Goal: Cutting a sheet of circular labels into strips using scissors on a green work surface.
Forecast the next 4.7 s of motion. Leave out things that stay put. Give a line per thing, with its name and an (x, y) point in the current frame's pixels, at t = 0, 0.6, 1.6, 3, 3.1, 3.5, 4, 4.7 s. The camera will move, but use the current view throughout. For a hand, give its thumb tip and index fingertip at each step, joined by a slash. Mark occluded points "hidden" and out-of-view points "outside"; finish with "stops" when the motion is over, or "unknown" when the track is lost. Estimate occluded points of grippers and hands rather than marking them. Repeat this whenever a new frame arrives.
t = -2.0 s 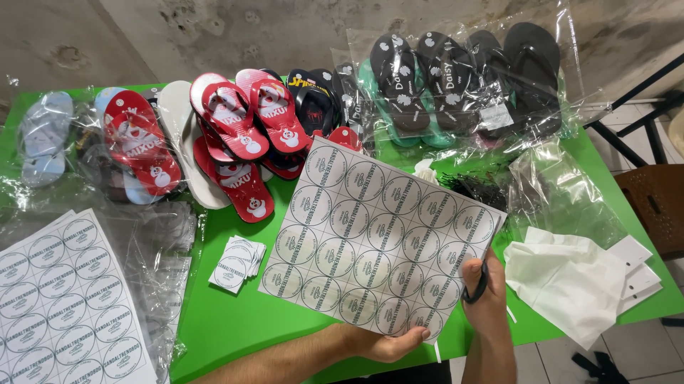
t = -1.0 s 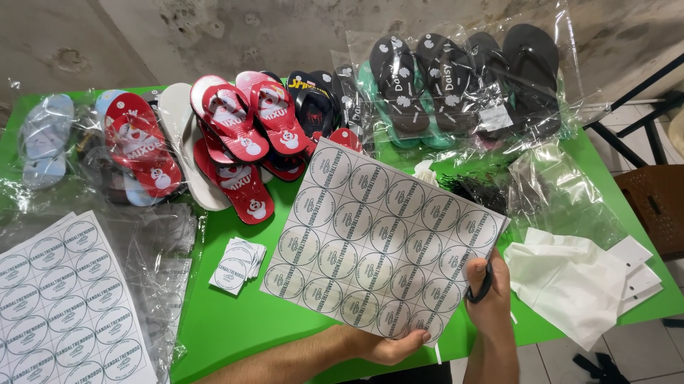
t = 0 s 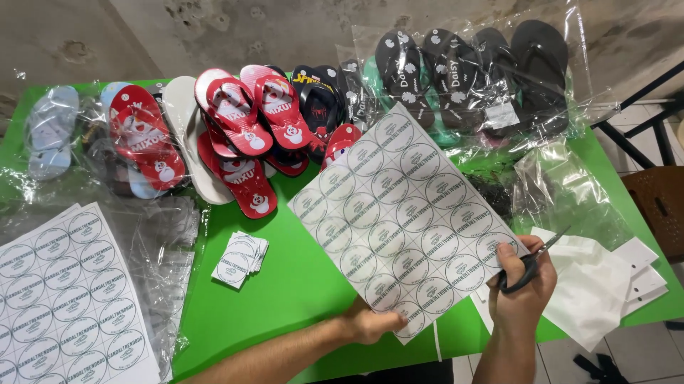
white sheet of circular labels: (404, 222) (382, 190) (328, 160) (280, 175) stops
black-handled scissors: (528, 265) (466, 278) (410, 229) (396, 253) stops
left hand: (404, 315)/(413, 300) (406, 288)/(410, 266) (371, 227)/(383, 240) (365, 217)/(368, 212) (364, 214)/(366, 210) (367, 216)/(366, 204) (367, 215)/(370, 208) (369, 215)/(370, 208)
right hand: (505, 245)/(516, 244) (442, 259)/(459, 249) (386, 224)/(395, 214) (381, 263)/(379, 268) (377, 266)/(378, 272) (378, 263)/(381, 271) (377, 262)/(379, 271) (381, 256)/(380, 269)

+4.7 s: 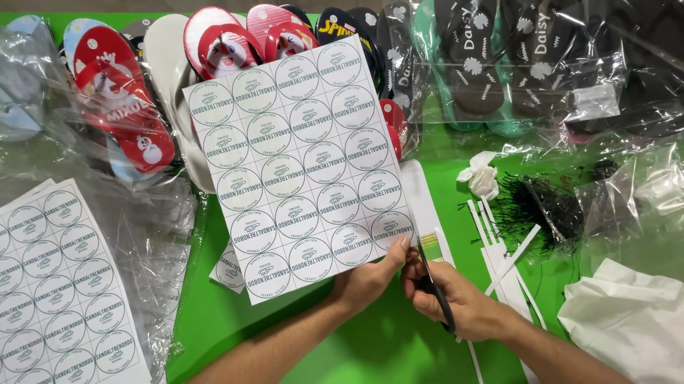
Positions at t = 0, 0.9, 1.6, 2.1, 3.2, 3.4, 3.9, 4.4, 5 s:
white sheet of circular labels: (300, 169) (296, 173) (296, 168) (296, 179) (297, 183) (296, 183) (298, 183) stops
left hand: (405, 237)/(406, 222) (403, 242)/(404, 228) (427, 246)/(418, 240) (412, 244)/(404, 238) (407, 251)/(405, 221) (407, 251)/(408, 227) (408, 253)/(409, 230) (407, 254)/(404, 226) (409, 256)/(411, 232)

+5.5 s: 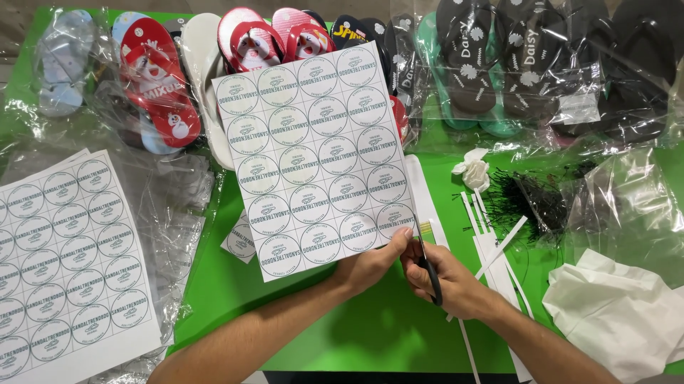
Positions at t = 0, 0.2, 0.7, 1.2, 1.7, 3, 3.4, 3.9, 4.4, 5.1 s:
white sheet of circular labels: (314, 161) (315, 163) (317, 162) (318, 163) (320, 163) (337, 174) (339, 175) (340, 175) (341, 175) (346, 174)

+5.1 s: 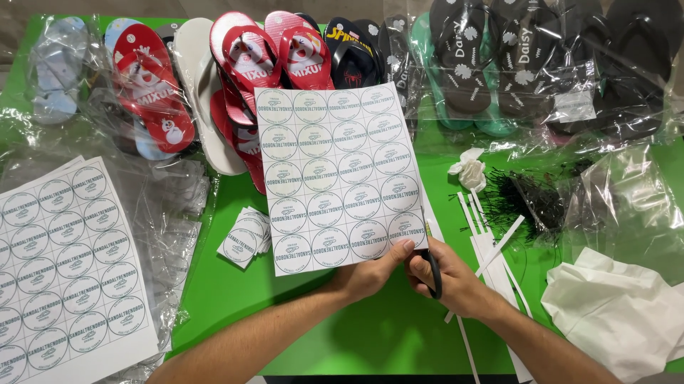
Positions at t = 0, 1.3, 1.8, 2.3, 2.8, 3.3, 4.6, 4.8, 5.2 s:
white sheet of circular labels: (341, 177) (346, 179) (349, 182) (349, 182) (350, 182) (352, 182) (358, 180) stops
black-handled scissors: (431, 261) (436, 258) (439, 258) (439, 258) (440, 257) stops
left hand: (408, 242)/(413, 217) (411, 248)/(415, 223) (414, 252)/(418, 225) (415, 253)/(423, 230) (417, 255)/(425, 232) (419, 255)/(428, 235) stops
right hand: (413, 262)/(414, 269) (418, 261)/(408, 265) (418, 260)/(418, 270) (421, 259)/(410, 264) (419, 257)/(414, 265) (424, 258)/(410, 261) (427, 250)/(416, 257) (426, 249)/(421, 257) (425, 248)/(414, 253)

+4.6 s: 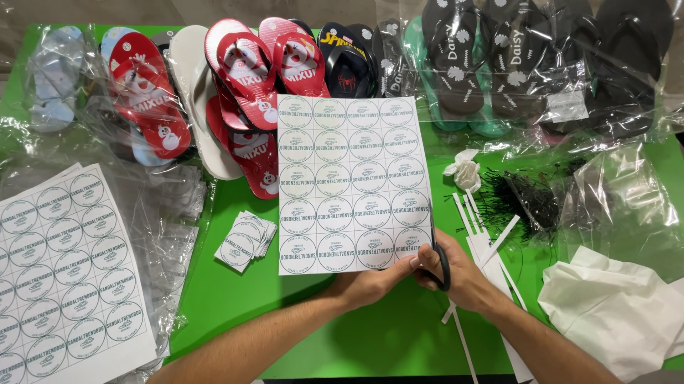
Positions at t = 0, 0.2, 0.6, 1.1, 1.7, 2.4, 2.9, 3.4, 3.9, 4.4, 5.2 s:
white sheet of circular labels: (353, 182) (354, 182) (354, 181) (357, 176) (357, 178) (359, 181) (359, 181) (361, 182) (363, 183) (364, 185) (367, 187)
left hand: (416, 259)/(425, 235) (416, 260)/(422, 230) (416, 260)/(425, 234) (402, 249)/(404, 259) (405, 248)/(407, 247) (408, 251)/(410, 251) (416, 251)/(416, 254) (412, 254)/(414, 258) (412, 256)/(413, 260) (422, 254)/(422, 249) (420, 259)/(421, 254)
right hand: (422, 250)/(412, 258) (421, 250)/(417, 258) (420, 249)/(409, 255) (419, 247)/(404, 251) (420, 234)/(409, 250) (417, 230)/(411, 249) (420, 233)/(414, 250) (420, 231)/(412, 249) (420, 230)/(411, 248) (426, 231)/(417, 247) (430, 231)/(421, 248)

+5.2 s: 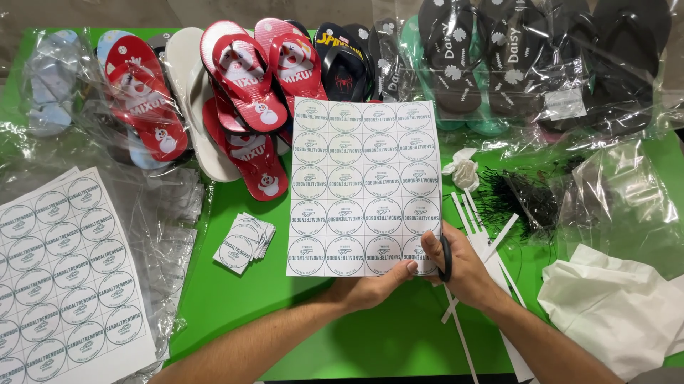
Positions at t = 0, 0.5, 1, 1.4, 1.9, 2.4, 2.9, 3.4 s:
left hand: (418, 258)/(419, 253) (419, 257)/(421, 249) (419, 262)/(419, 255) (421, 258)/(421, 251) (423, 265)/(425, 242) (419, 272)/(424, 235) stops
right hand: (428, 230)/(419, 247) (427, 227)/(417, 245) (429, 227)/(419, 245) (426, 221)/(415, 241) (433, 229)/(421, 242) (430, 230)/(408, 225) (429, 231)/(416, 237) (429, 230)/(426, 244)

